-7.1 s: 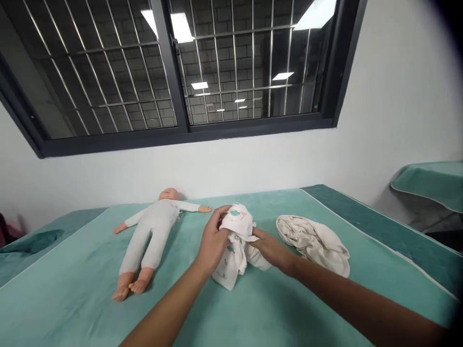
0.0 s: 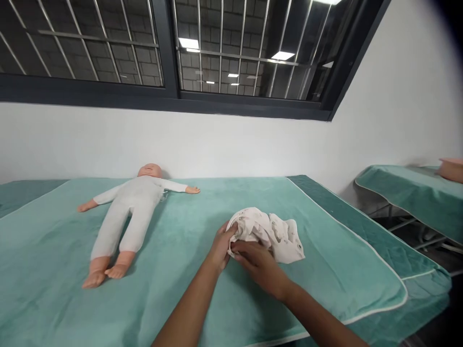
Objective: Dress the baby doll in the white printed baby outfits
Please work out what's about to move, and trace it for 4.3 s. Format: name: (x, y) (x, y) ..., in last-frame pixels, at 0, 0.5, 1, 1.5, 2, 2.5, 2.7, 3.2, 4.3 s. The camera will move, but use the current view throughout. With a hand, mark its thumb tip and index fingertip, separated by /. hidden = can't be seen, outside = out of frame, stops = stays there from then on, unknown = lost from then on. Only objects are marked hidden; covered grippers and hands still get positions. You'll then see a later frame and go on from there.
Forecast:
white printed long-sleeved baby top: (265, 234) (246, 250) (207, 237) (213, 233) (194, 218) (205, 216) (212, 221) (216, 246) (216, 230)
left hand: (238, 222)/(243, 219) (242, 216)/(247, 220) (194, 197)/(198, 202) (209, 187)/(211, 192) (163, 197)/(179, 189) (159, 196)/(164, 188) (165, 194)/(163, 192) (205, 232)/(209, 229) (205, 206)/(198, 202)
right hand: (240, 252)/(235, 253) (260, 222)/(259, 217) unknown

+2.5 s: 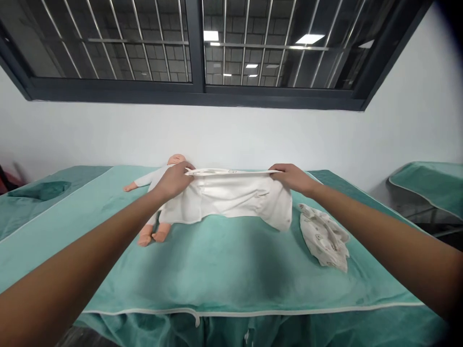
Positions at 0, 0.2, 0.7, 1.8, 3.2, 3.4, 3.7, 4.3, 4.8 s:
white printed long-sleeved baby top: (230, 196) (235, 201) (236, 226) (235, 214) (241, 214) (241, 214) (243, 211) (240, 214) (240, 214)
left hand: (192, 177)/(195, 171) (197, 175)/(194, 174) (226, 213)/(230, 211) (226, 191)/(219, 188) unknown
right hand: (275, 175)/(269, 177) (275, 172)/(273, 174) (244, 209)/(242, 206) (244, 194)/(248, 187) (274, 206)/(280, 212) (279, 201)/(280, 207) (289, 190)/(288, 196) (294, 182)/(295, 185) (289, 192)/(294, 193)

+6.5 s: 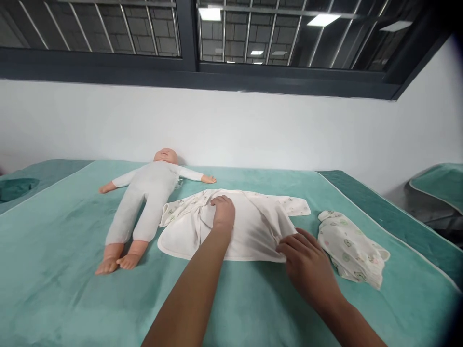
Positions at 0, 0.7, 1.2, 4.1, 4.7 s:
baby doll with white cloth body: (153, 181) (153, 181) (153, 181) (247, 222) (258, 221)
white printed long-sleeved baby top: (237, 225) (230, 231) (199, 239) stops
left hand: (226, 209)/(224, 201) (225, 213)/(223, 209) (219, 256)/(217, 262) (234, 222)/(233, 214) (226, 235)/(223, 223)
right hand: (288, 251)/(273, 253) (234, 211)/(241, 200) (234, 226)/(241, 210) (238, 193)/(236, 190) (206, 206)/(211, 201)

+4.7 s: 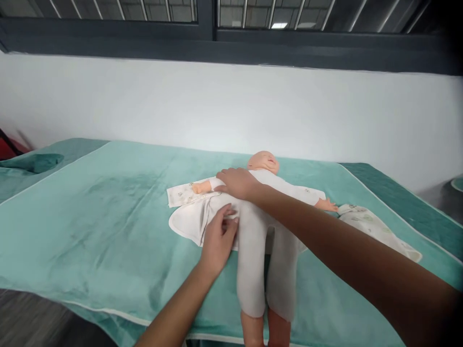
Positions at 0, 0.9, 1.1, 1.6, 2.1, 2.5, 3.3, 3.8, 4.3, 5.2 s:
baby doll with white cloth body: (269, 207) (272, 205) (271, 203) (268, 206) (266, 202) (246, 197) stops
white printed long-sleeved baby top: (206, 214) (225, 217) (225, 219) (231, 217) (230, 217) (215, 211) (229, 197) (245, 191) (231, 197) (245, 202)
left hand: (236, 218)/(233, 206) (204, 194)/(203, 193) (210, 197)/(210, 196) (210, 197)/(211, 195) (213, 201)/(216, 197) (210, 200)/(214, 195) (223, 161)/(224, 167) (222, 167)/(225, 162) (217, 195)/(217, 201) (237, 166)/(235, 167)
right hand: (216, 188)/(221, 184) (214, 191)/(223, 186) (214, 188)/(220, 183) (299, 190)/(295, 191) (284, 186)/(285, 179) (260, 189)/(270, 176) (267, 187)/(271, 174) (268, 187)/(269, 175) stops

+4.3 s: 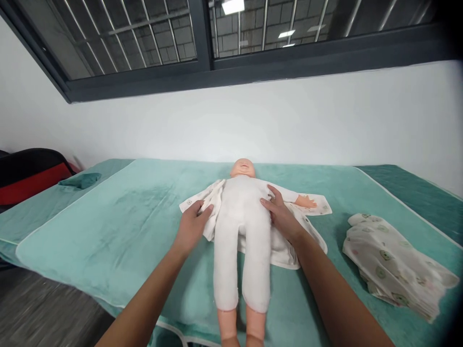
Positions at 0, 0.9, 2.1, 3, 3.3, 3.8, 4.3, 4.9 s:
white printed long-sleeved baby top: (213, 207) (234, 213) (233, 209) (231, 211) (232, 211) (237, 208) (239, 210) (269, 228)
left hand: (212, 205)/(214, 210) (236, 176)/(234, 177) (184, 199)/(188, 188) (180, 200)/(185, 193) (176, 202)/(180, 192) (239, 237)/(238, 223) (232, 238)/(232, 244) (271, 189)/(269, 187)
right hand: (263, 198)/(268, 185) (263, 197)/(267, 185) (262, 199)/(265, 189) (243, 183)/(236, 178) (249, 182)/(244, 178) (253, 180)/(250, 174) (254, 185)/(250, 181) (304, 187)/(305, 187)

